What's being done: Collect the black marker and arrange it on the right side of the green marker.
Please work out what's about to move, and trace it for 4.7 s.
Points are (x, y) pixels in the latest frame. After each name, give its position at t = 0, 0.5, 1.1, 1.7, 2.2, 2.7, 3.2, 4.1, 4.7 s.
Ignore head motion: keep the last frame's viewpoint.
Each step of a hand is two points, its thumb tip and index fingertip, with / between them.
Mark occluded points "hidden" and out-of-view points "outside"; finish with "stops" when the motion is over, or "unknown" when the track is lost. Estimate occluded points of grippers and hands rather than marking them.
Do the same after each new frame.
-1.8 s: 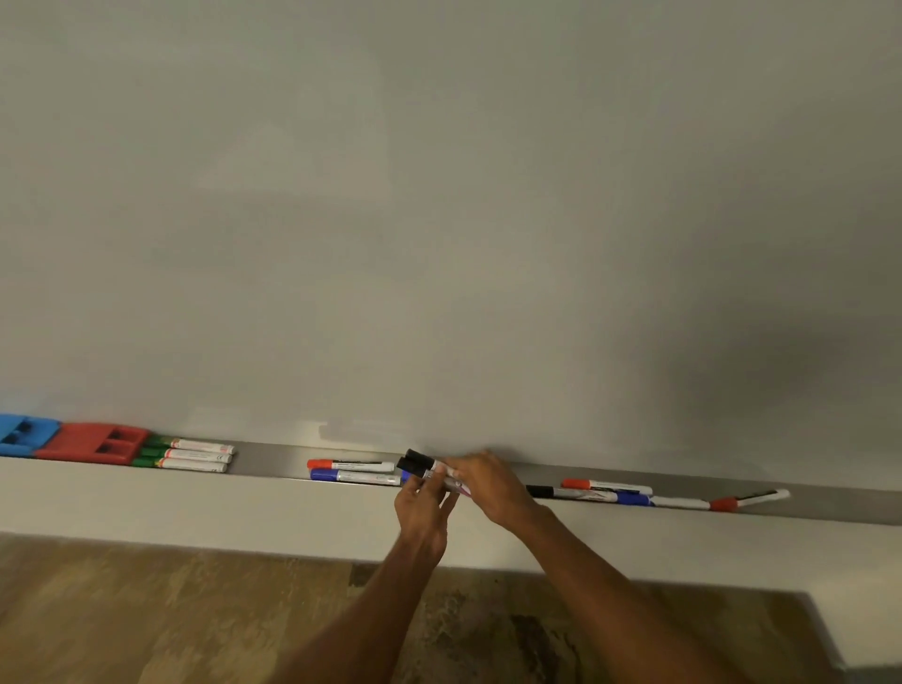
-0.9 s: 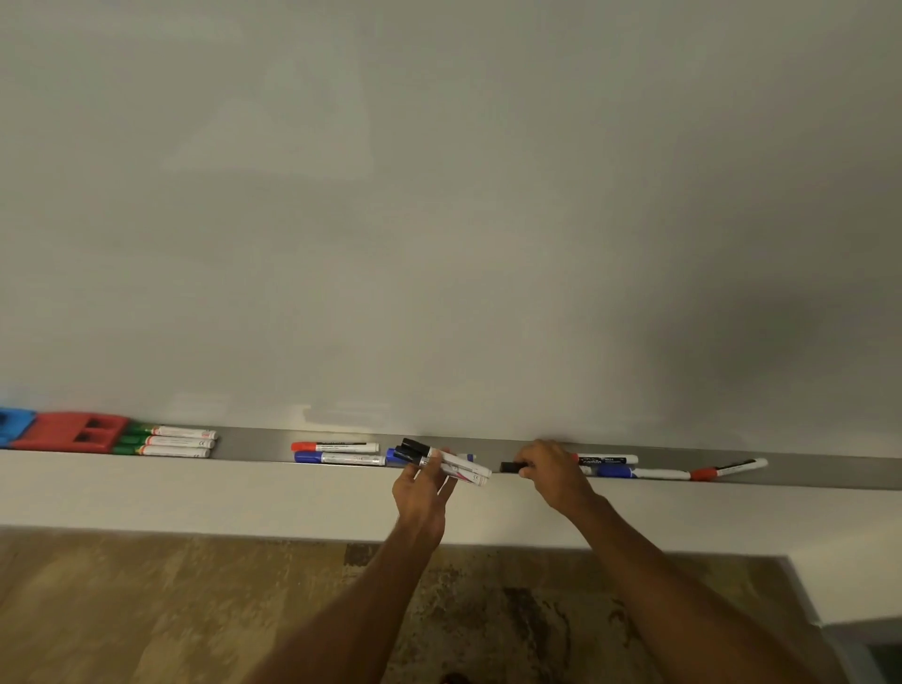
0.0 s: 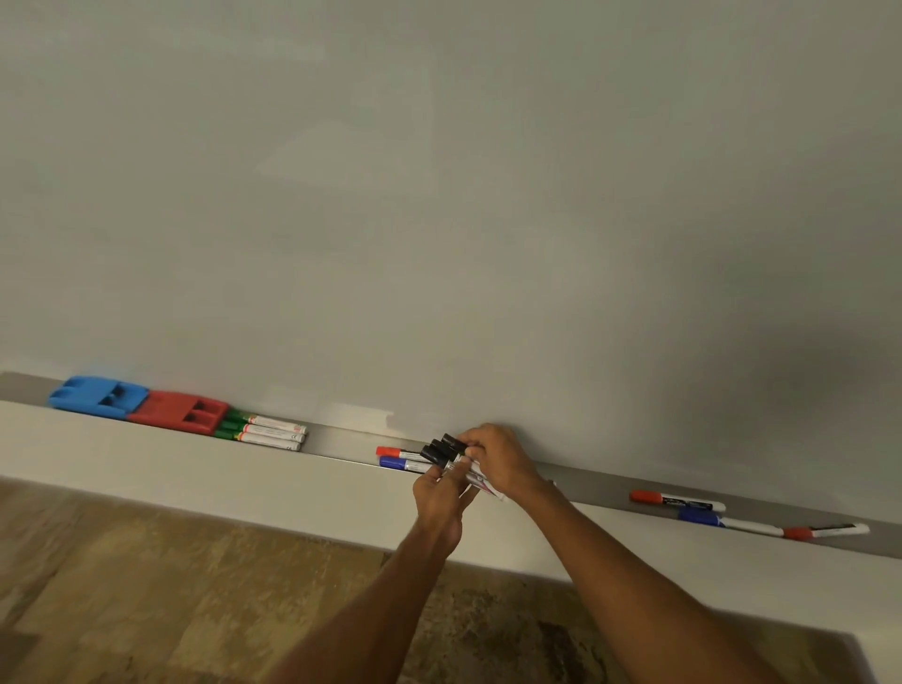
pair of black-capped markers: (455, 465) (390, 462) (330, 460) (319, 459) (335, 459) (347, 452) stops
black-capped marker: (475, 464) (396, 450) (335, 447) (322, 443) (340, 444) (354, 437) (358, 435) (356, 436) (347, 435)
blue-capped marker: (413, 465) (413, 465) (413, 465) (425, 469) (472, 477) (480, 478) stops
red-capped marker: (410, 454) (410, 454) (410, 454) (416, 455) (466, 466) stops
left hand: (465, 458)/(466, 456) (400, 456)/(398, 454) (339, 452)/(339, 449) (317, 446)/(315, 448) (336, 451)/(332, 449) (349, 446)/(346, 443) (327, 429)/(322, 427) (350, 461)/(350, 424) (350, 467)/(339, 427)
right hand: (473, 447)/(461, 446) (386, 444)/(386, 447) (334, 443)/(326, 439) (368, 466)/(387, 438) (421, 484)/(437, 451) (386, 445)/(389, 432) (387, 447)/(386, 440) (372, 441)/(390, 432) (366, 449)/(384, 438)

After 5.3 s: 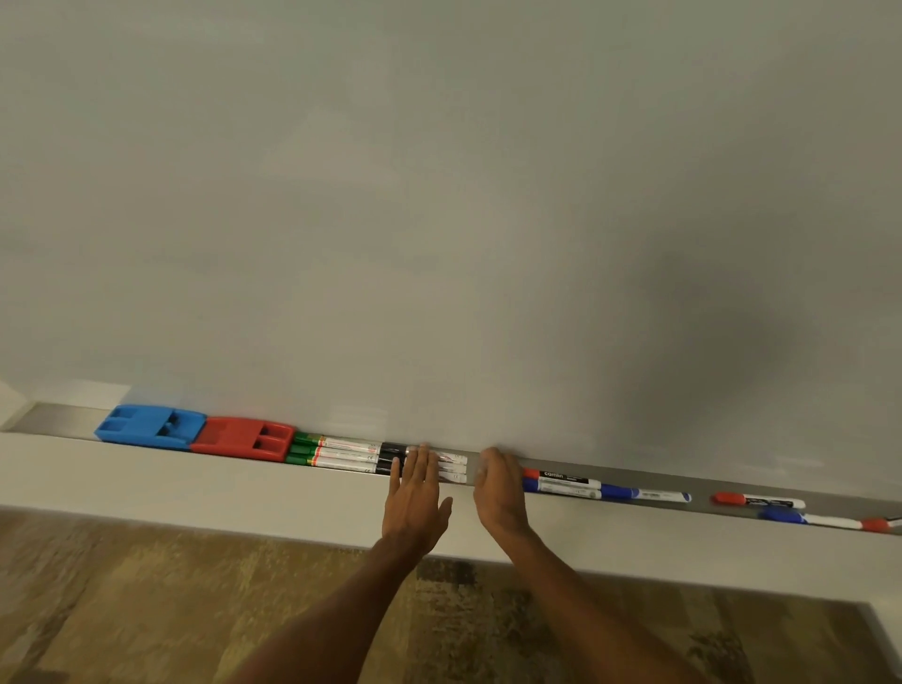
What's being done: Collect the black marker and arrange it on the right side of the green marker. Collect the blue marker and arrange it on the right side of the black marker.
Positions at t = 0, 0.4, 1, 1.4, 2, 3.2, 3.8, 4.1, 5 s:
blue-capped marker: (558, 488) (544, 488) (545, 488) (537, 474) (540, 483) (591, 484) (611, 485) (644, 492) (655, 498)
blue-capped marker: (645, 494) (645, 494) (645, 494) (645, 494) (648, 494) (619, 474) (636, 479) (665, 487) (678, 491)
blue-capped marker: (810, 519) (810, 519) (810, 519) (810, 519) (810, 519) (810, 519) (810, 519) (810, 519) (780, 516)
left hand: (454, 489)/(435, 444) (513, 502)/(493, 455) (541, 509)/(519, 460) (531, 472)/(509, 460) (546, 473)/(546, 472) (617, 480)/(622, 476) (644, 480)/(644, 477) (674, 488)/(663, 481) (682, 492)/(685, 488)
right hand: (481, 469)/(485, 457) (539, 487)/(546, 467) (551, 491)/(552, 476) (549, 476)/(551, 467) (594, 477)/(589, 467) (628, 476)/(628, 470) (678, 478)/(663, 474) (743, 500)/(736, 500) (768, 517)/(756, 504)

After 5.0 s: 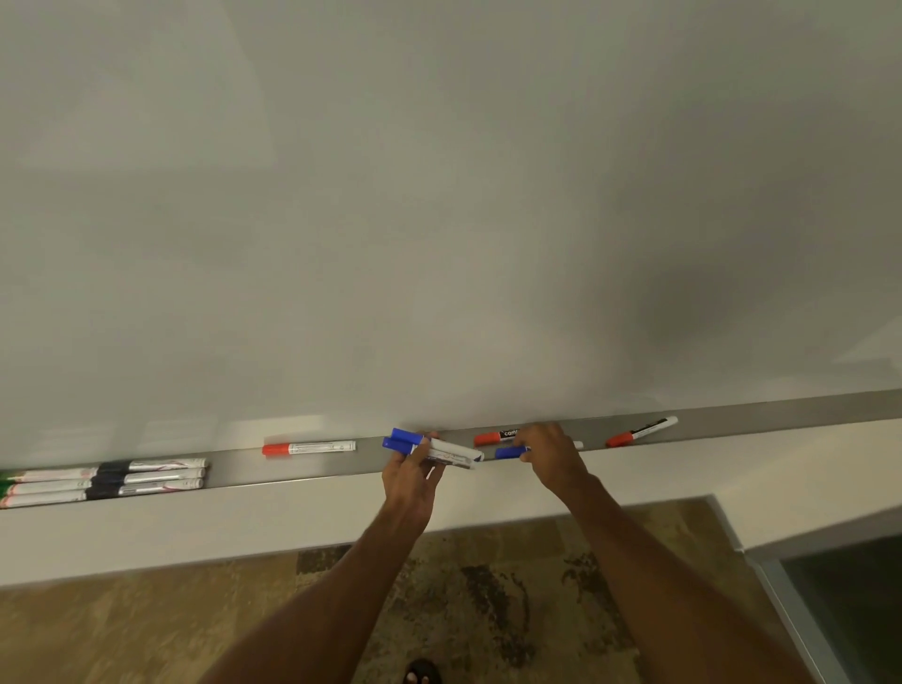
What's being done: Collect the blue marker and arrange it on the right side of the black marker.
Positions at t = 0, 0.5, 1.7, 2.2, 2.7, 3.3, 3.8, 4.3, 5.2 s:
blue-capped marker: (428, 456) (405, 465) (198, 503) (214, 493) (231, 486) (247, 475) (255, 474) (250, 475) (243, 478)
blue-capped marker: (437, 446) (415, 455) (205, 492) (222, 482) (241, 473) (256, 463) (261, 464) (258, 464) (248, 466)
blue-capped marker: (538, 448) (443, 442) (223, 479) (237, 469) (253, 459) (270, 451) (269, 452) (266, 452) (254, 456)
red-capped marker: (310, 447) (310, 447) (311, 449) (368, 446) (375, 443) stops
left hand: (429, 448)/(430, 444) (407, 455)/(411, 448) (194, 488)/(196, 487) (214, 478)/(215, 478) (232, 472)/(231, 471) (217, 456)/(209, 454) (251, 473)/(257, 440) (252, 477)/(257, 440) (264, 492)/(230, 449)
right hand: (519, 453)/(514, 442) (431, 441)/(432, 436) (286, 466)/(279, 441) (331, 464)/(327, 451) (282, 458)/(288, 441) (296, 455)/(296, 447) (292, 454)/(295, 447) (296, 454)/(301, 443) (284, 458)/(296, 443)

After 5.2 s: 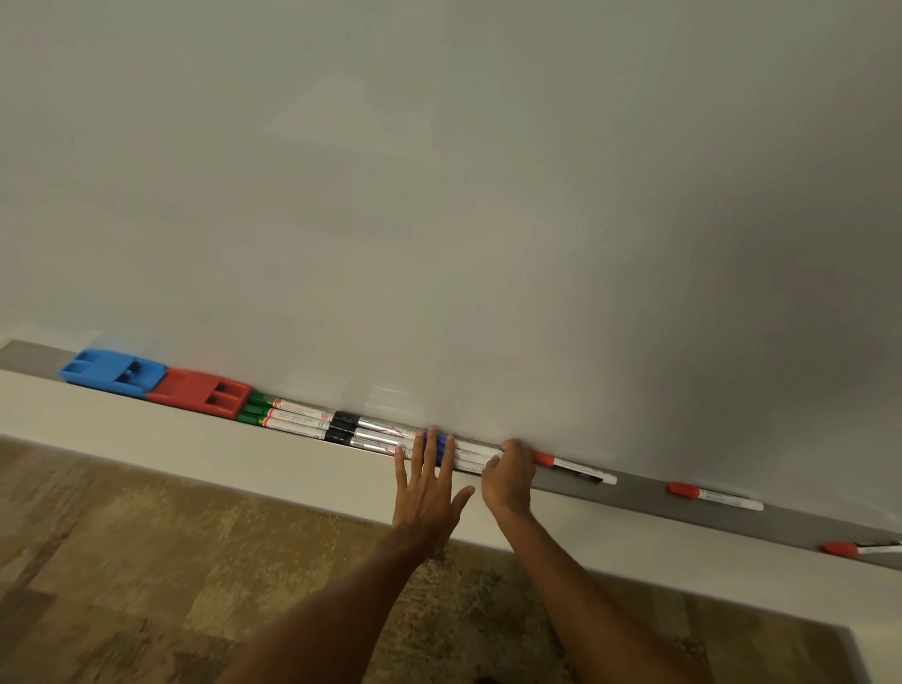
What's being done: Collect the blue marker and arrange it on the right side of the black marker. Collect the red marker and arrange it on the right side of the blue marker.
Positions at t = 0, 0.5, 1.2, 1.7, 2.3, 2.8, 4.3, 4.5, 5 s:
red-capped marker: (574, 468) (574, 468) (567, 474) (542, 464) (539, 470) (594, 481) (639, 494) (653, 498) (694, 506)
red-capped marker: (715, 496) (715, 496) (715, 496) (715, 496) (715, 496) (716, 497) (650, 487) (660, 489) (701, 497)
left hand: (474, 484)/(449, 434) (497, 494)/(467, 437) (540, 494)/(523, 457) (530, 468)/(526, 466) (536, 462)/(543, 460) (590, 472)/(594, 469) (661, 493)/(667, 488) (670, 493)/(665, 485) (711, 501)/(712, 496)
right hand: (496, 457)/(503, 445) (524, 462)/(524, 450) (600, 490)/(592, 472) (575, 476)/(566, 464) (596, 486)/(583, 470) (702, 504)/(696, 489) (672, 497)/(653, 478) (714, 509)/(695, 486) (854, 544)/(845, 533)

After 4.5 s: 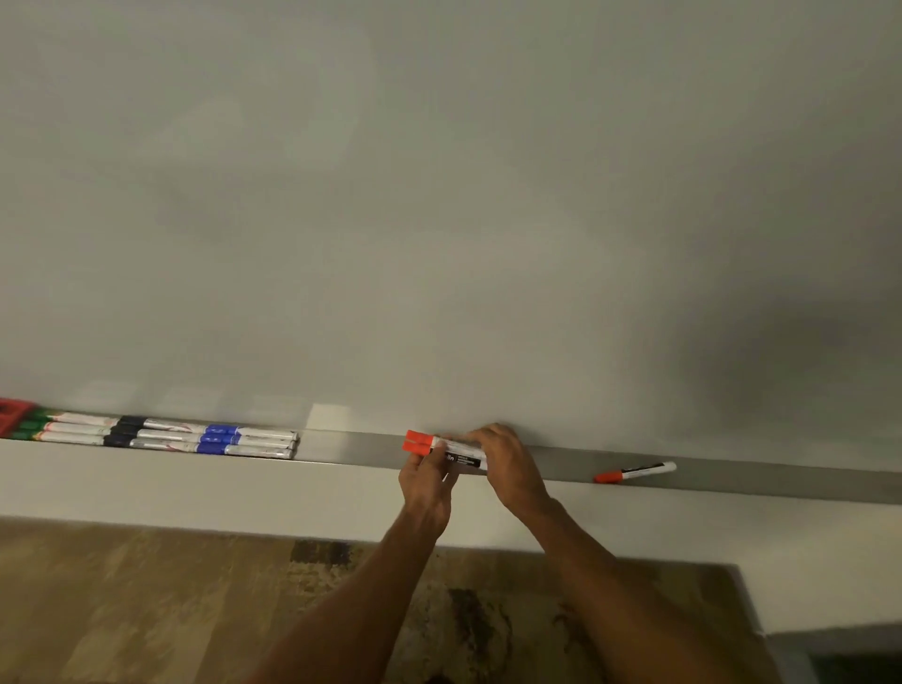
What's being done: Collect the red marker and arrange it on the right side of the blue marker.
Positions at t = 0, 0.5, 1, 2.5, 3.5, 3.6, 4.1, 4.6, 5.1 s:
red-capped marker: (445, 456) (487, 457) (484, 453) (344, 448) (333, 448) (345, 448) (336, 454) stops
red-capped marker: (448, 446) (488, 448) (485, 443) (354, 440) (343, 440) (356, 439) (347, 445) (341, 447) (339, 448)
red-capped marker: (636, 472) (639, 474) (628, 477) (357, 430) (347, 432) (359, 433) (350, 437) (344, 437) (341, 438)
left hand: (443, 446)/(444, 440) (486, 450)/(484, 444) (483, 445)/(481, 438) (348, 434)/(347, 429) (318, 429)/(310, 425) (288, 418)/(286, 415) (319, 445)/(321, 427) (329, 463)/(311, 425) (316, 465)/(318, 427)
right hand: (481, 455)/(468, 437) (613, 470)/(611, 462) (602, 471)/(598, 462) (368, 426)/(366, 420) (374, 445)/(378, 436) (378, 448)/(383, 439) (378, 444)/(382, 436) (377, 442)/(379, 437) (361, 452)/(370, 438)

